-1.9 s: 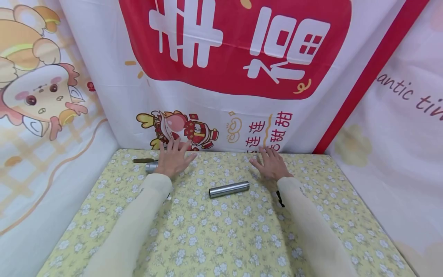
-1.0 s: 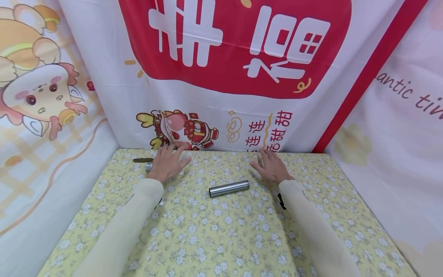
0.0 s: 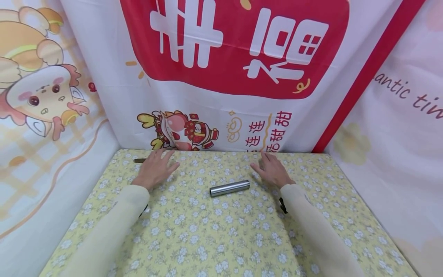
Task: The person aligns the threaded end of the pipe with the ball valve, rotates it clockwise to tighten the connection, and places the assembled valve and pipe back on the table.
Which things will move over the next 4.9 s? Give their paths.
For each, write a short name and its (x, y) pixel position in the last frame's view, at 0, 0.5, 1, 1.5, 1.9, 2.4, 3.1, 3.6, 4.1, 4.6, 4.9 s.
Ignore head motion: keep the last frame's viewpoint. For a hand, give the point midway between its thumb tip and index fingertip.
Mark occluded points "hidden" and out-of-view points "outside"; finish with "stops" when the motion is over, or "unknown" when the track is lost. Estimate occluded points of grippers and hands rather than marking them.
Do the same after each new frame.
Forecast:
left hand: (173, 157) (168, 158) (164, 159) (159, 161) (156, 163) (155, 163) stops
right hand: (252, 156) (252, 161) (251, 163) (248, 167) (244, 170) (239, 173) (230, 177) (224, 182) (224, 186) stops

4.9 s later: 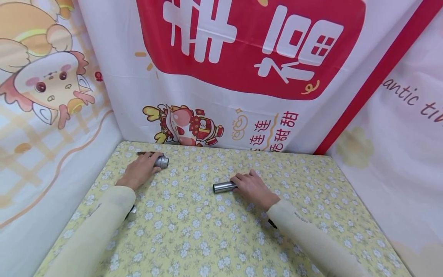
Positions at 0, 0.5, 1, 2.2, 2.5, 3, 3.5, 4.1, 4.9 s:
silver metal pipe: (233, 185) (232, 181) (232, 176) (238, 174) (239, 174) (239, 174) (241, 173) (243, 174) (244, 179)
metal ball valve with lever handle: (159, 162) (159, 162) (156, 162) (167, 163) (172, 166) (176, 167) (181, 171) (187, 173) (194, 176)
left hand: (159, 161) (159, 163) (158, 162) (169, 162) (174, 164) (177, 166) (182, 169) (188, 172) (196, 175)
right hand: (229, 186) (231, 181) (229, 177) (233, 176) (234, 175) (235, 172) (241, 169) (246, 170) (249, 177)

